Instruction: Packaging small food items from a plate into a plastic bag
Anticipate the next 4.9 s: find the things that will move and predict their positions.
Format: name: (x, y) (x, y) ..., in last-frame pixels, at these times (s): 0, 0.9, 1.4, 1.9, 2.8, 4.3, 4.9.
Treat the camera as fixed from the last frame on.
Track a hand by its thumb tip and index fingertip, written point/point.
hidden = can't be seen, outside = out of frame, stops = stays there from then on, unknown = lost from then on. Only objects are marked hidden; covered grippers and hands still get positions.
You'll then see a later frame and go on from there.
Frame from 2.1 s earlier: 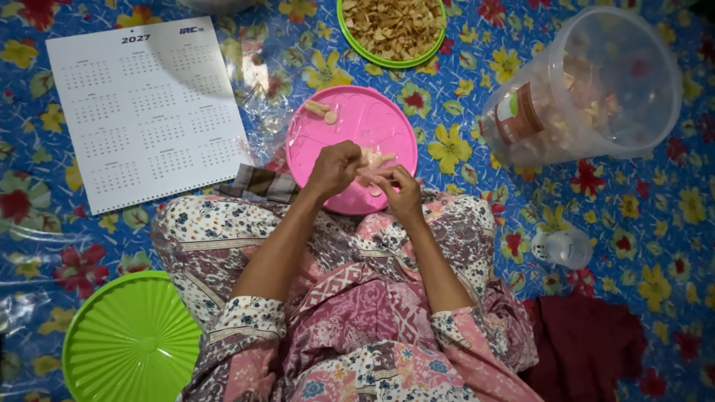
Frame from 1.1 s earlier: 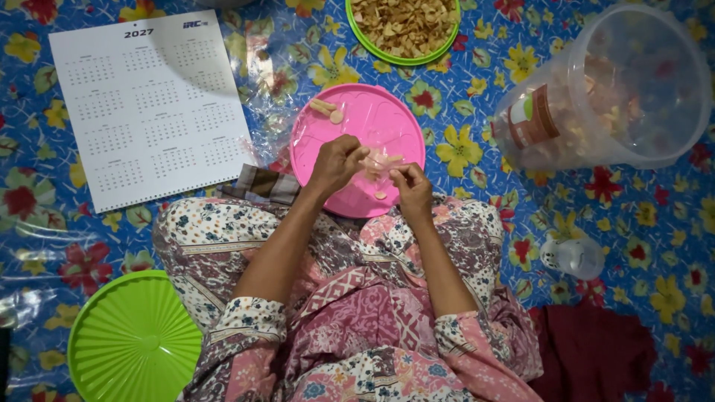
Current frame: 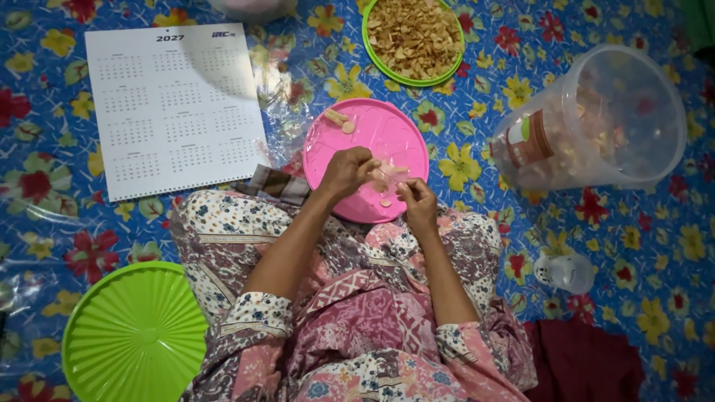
small clear plastic bag of snacks: (388, 176) (390, 176) (451, 159) (619, 166) hidden hidden hidden
left hand: (378, 165)/(371, 170) (379, 160)/(370, 171) (380, 143)/(369, 130) (381, 152)/(373, 143) (361, 154)/(356, 143) (349, 187)/(352, 175) (388, 175)/(384, 165)
right hand: (399, 183)/(400, 182) (401, 177)/(401, 178) (463, 165)/(463, 167) (639, 161)/(657, 160) (414, 185)/(420, 168) (419, 175)/(420, 174) (401, 179)/(405, 176)

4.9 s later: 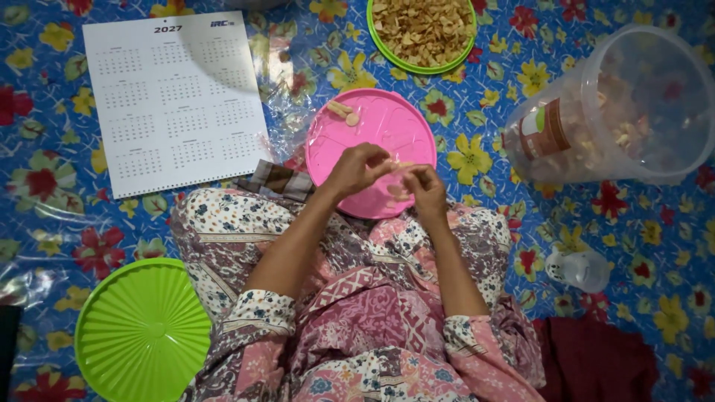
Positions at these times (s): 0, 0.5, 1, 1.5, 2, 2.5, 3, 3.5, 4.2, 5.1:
left hand: (392, 170)/(388, 159) (387, 166)/(388, 163) (389, 183)/(389, 180) (380, 177)/(383, 178) (375, 173)/(380, 173) (378, 164)/(375, 166) (379, 167)/(375, 168) (384, 182)/(384, 181) (382, 175)/(378, 177) (383, 156)/(373, 162)
right hand: (406, 174)/(409, 171) (394, 174)/(394, 169) (391, 181)/(395, 182) (391, 185)/(393, 183) (396, 185)/(403, 189) (401, 177)/(405, 179) (394, 176)/(401, 167) (391, 181)/(393, 183) (392, 183)/(398, 186) (400, 170)/(404, 175)

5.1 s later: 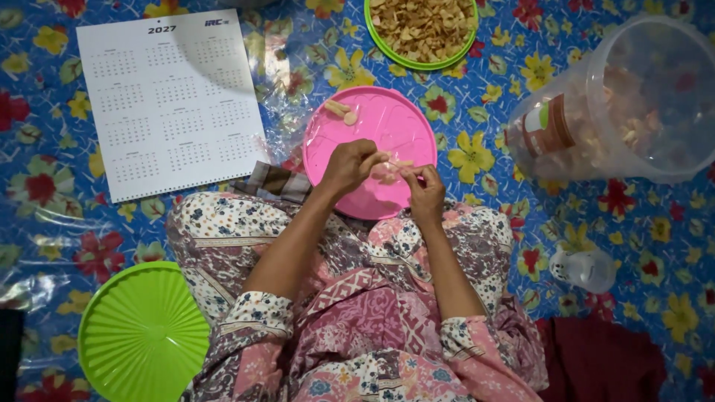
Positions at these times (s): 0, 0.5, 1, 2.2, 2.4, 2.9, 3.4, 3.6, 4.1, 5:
small clear plastic bag of snacks: (389, 173) (387, 158) (383, 154) outside (638, 124) stops
small clear plastic bag of snacks: (394, 164) (394, 164) (394, 164) (394, 164) (394, 164) (394, 164) (394, 164) (394, 164) (390, 162) (386, 178)
left hand: (384, 157)/(374, 163) (387, 137)/(381, 140) (376, 127)/(368, 138) (372, 138)/(374, 139) (374, 140)/(375, 139) (349, 115)/(349, 104) (354, 117)/(354, 106) (355, 121)/(356, 110) (361, 136)/(362, 126) (384, 171)/(383, 168)
right hand: (402, 171)/(406, 176) (403, 144)/(405, 142) (401, 143)/(405, 143) outside (694, 149)/outside (459, 168)/(467, 158) (409, 173)/(422, 152) (403, 171)/(420, 147) (410, 171)/(426, 150) (403, 186)/(408, 170)

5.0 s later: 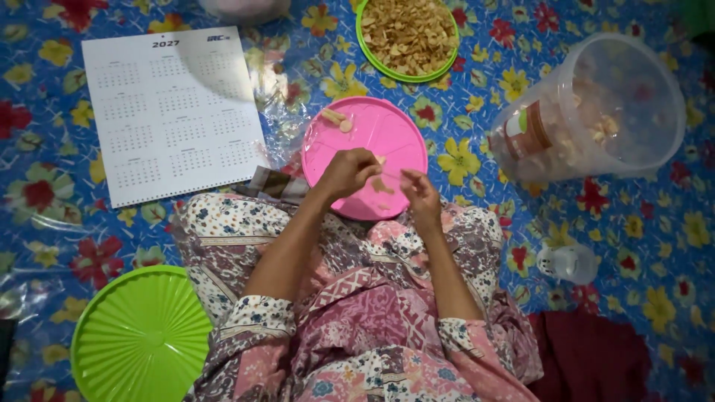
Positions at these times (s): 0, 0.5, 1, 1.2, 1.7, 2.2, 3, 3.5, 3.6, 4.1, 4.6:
left hand: (379, 172)/(378, 170) (385, 185)/(382, 180) (377, 181)/(378, 184) (377, 177)/(379, 179) (380, 172)/(374, 173) (377, 170)/(370, 171) (382, 186)/(377, 186) (381, 173)/(375, 177) (381, 172)/(374, 176) stops
right hand: (398, 185)/(402, 171) (390, 187)/(392, 184) (389, 185)/(392, 186) (390, 182)/(395, 183) (394, 182)/(399, 183) (395, 184)/(402, 187) (388, 186)/(390, 185) (390, 179)/(393, 180) (391, 179)/(394, 181) (399, 177)/(401, 180) (404, 178)/(404, 183)

